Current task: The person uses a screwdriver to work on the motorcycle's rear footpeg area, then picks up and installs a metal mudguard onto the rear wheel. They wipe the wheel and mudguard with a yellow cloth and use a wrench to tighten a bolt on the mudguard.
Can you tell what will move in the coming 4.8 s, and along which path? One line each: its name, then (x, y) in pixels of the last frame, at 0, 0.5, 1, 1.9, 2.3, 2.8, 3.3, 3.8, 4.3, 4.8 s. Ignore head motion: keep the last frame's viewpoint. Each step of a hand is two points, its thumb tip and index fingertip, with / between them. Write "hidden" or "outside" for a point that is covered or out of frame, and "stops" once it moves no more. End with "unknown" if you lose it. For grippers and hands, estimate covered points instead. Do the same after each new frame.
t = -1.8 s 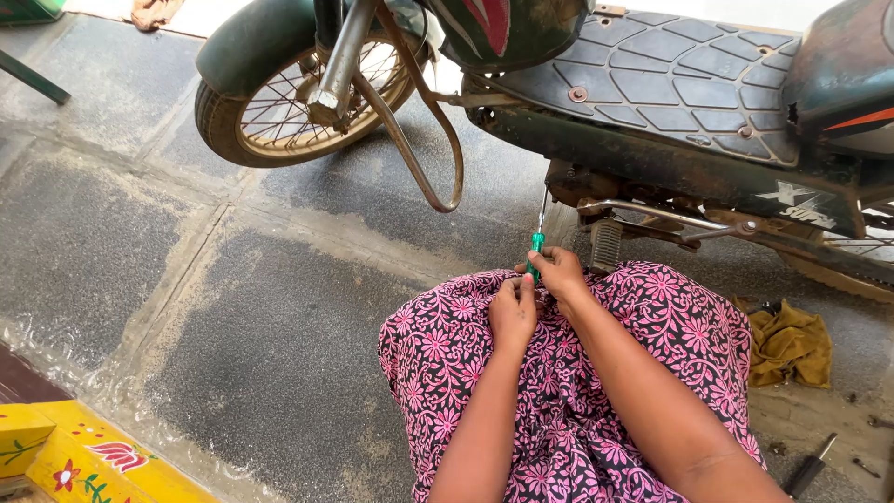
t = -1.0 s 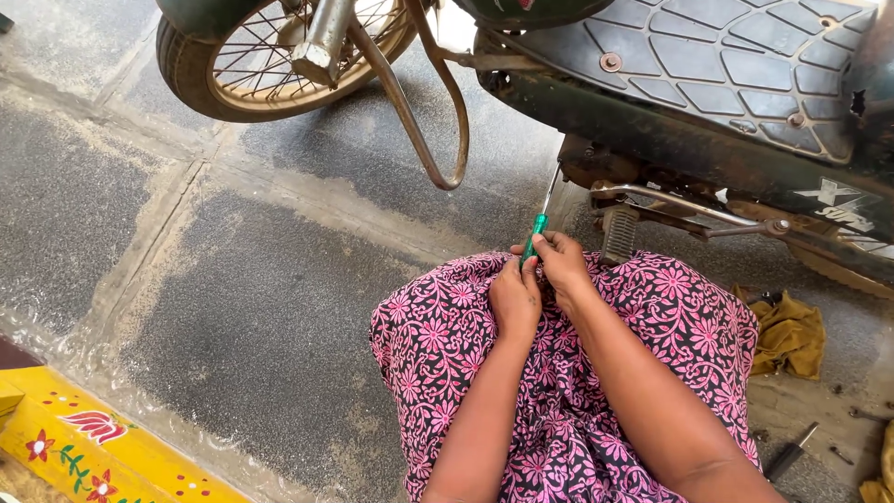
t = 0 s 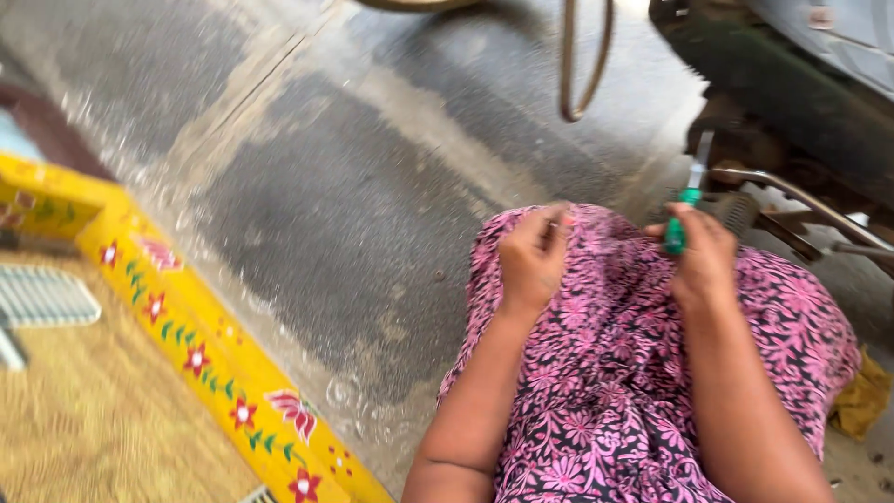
green-handled screwdriver: (689, 200) (721, 202) outside outside outside (714, 488) (717, 474) stops
rusty round-headed screw: (556, 221) (391, 300) (438, 292) hidden hidden hidden hidden hidden hidden hidden
small slim metal bolt: hidden hidden hidden hidden outside outside (839, 489) (850, 474) (863, 457) (845, 247)
left hand: (568, 218)/(564, 207) (399, 290)/(397, 289) (421, 249)/(419, 242) (589, 210)/(586, 198) (606, 210)/(604, 195) (616, 212)/(618, 197) (539, 190)/(525, 171) (563, 198)/(552, 184) (607, 202)/(597, 191) (635, 212)/(634, 203)
right hand: (680, 207)/(668, 209) (721, 215)/(707, 215) outside outside outside (706, 492)/(712, 502) (792, 475)/(818, 477) (791, 486)/(788, 483) (838, 448)/(847, 451) (816, 263)/(825, 263)

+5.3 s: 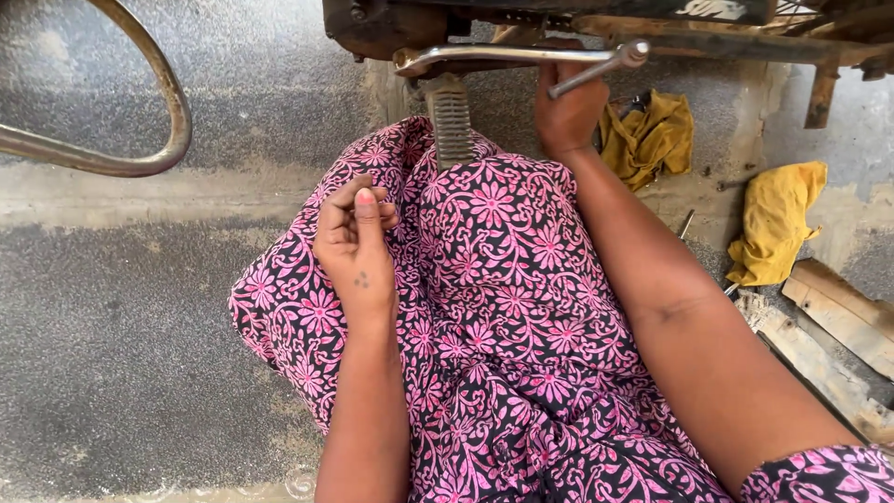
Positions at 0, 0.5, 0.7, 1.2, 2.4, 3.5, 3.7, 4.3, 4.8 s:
green-handled screwdriver: (625, 296) (625, 296) (625, 296) (625, 296) (625, 296) (620, 281) (619, 281) (807, 223) (598, 127)
left hand: (362, 193)/(367, 179) (367, 187)/(372, 175) (366, 187)/(372, 176) (369, 187)/(374, 175) (351, 201)/(354, 193) (337, 236)/(332, 224) (307, 231)/(305, 216) (389, 150)/(407, 140) (554, 136)/(555, 116)
right hand: (543, 57)/(546, 56) (536, 38)/(537, 33) (536, 35)/(536, 29) (554, 24)/(560, 28) (665, 287)/(670, 287) (623, 283)/(639, 279) (615, 291)/(627, 289) (790, 222)/(828, 184) (601, 151)/(589, 112)

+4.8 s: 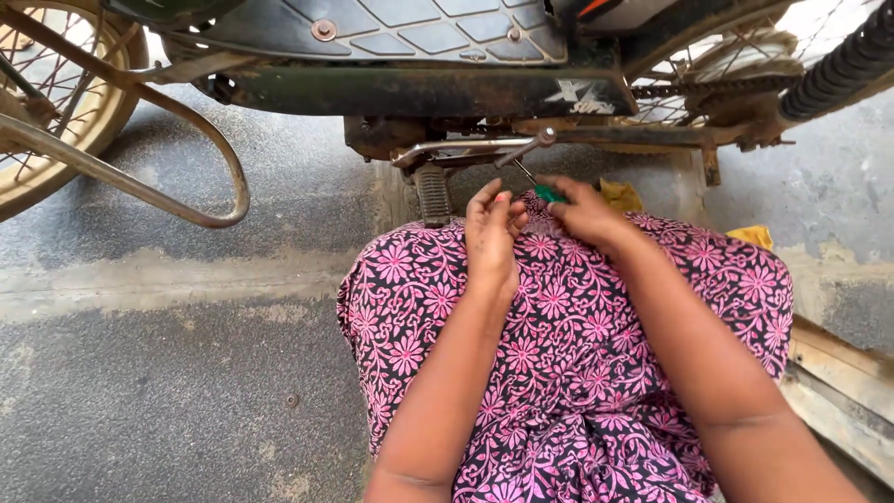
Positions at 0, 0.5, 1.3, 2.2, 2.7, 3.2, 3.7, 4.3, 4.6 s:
green-handled screwdriver: (541, 190) (531, 169) (529, 177) (526, 178) (518, 171) (510, 183) (505, 214) (496, 220) (497, 222)
left hand: (504, 194)/(505, 182) (507, 184)/(505, 173) (513, 181)/(521, 180) (515, 180)/(528, 177) (512, 174)/(517, 166) (504, 175)/(513, 175) (498, 184)/(506, 189) (484, 194)/(485, 200) (484, 194)/(484, 202)
right hand: (549, 210)/(536, 183) (536, 191)/(539, 159) (534, 194)/(535, 163) (526, 196)/(531, 164) (514, 194)/(523, 162) (503, 200)/(508, 169) (500, 240)/(503, 202) (491, 243)/(492, 209) (491, 244)/(490, 210)

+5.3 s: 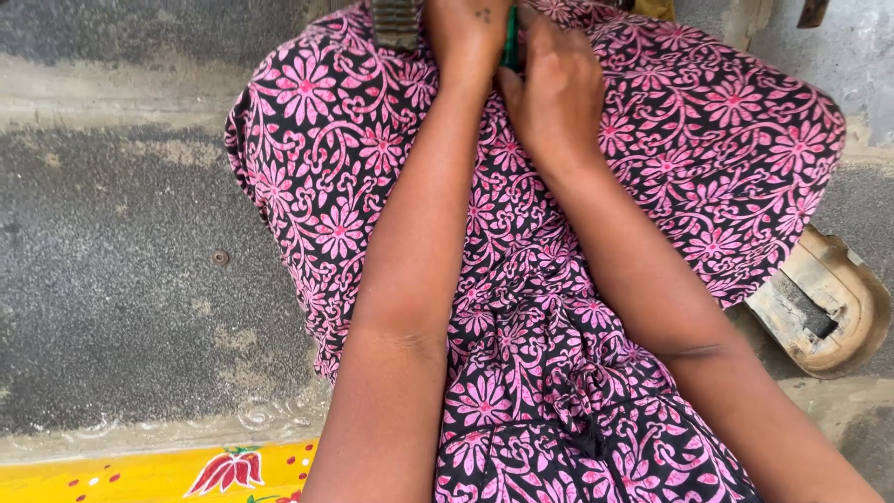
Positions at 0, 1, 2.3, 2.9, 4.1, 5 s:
green-handled screwdriver: (511, 34) outside outside outside outside outside
right hand: (508, 72)/(525, 5) (541, 38)/(562, 3) (552, 33)/outside (544, 28)/(570, 16) (542, 32)/(573, 3) (533, 44)/(556, 21)

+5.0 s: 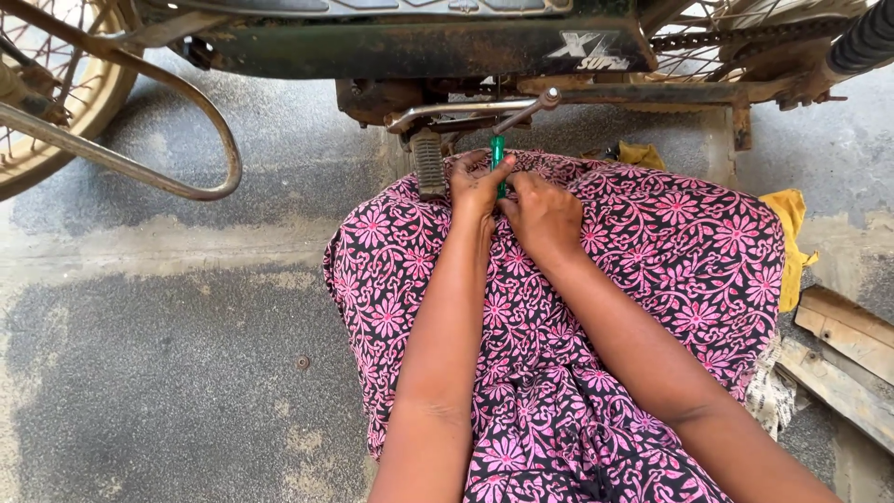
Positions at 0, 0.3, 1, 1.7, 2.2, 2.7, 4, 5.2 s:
left hand: (510, 160)/(479, 150) (500, 153)/(492, 154) (509, 154)/(507, 164) (517, 158)/(504, 160) (514, 158)/(484, 146) (509, 157)/(507, 151) (500, 151)/(505, 152) (502, 157)/(496, 151)

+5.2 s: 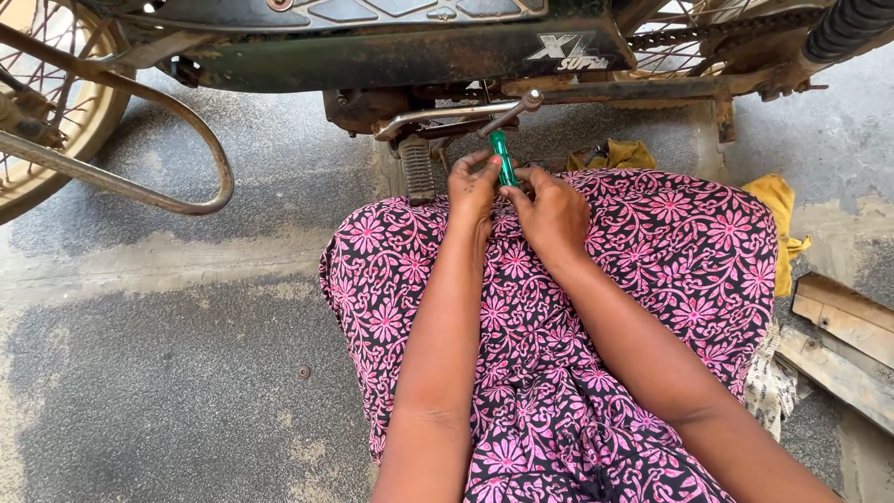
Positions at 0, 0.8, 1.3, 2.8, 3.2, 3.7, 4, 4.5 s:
left hand: (496, 158)/(490, 152) (507, 158)/(481, 151) (497, 158)/(489, 151) (490, 150)/(489, 150) (512, 158)/(479, 147) (502, 160)/(480, 150) (516, 159)/(477, 148) (513, 167)/(478, 152)

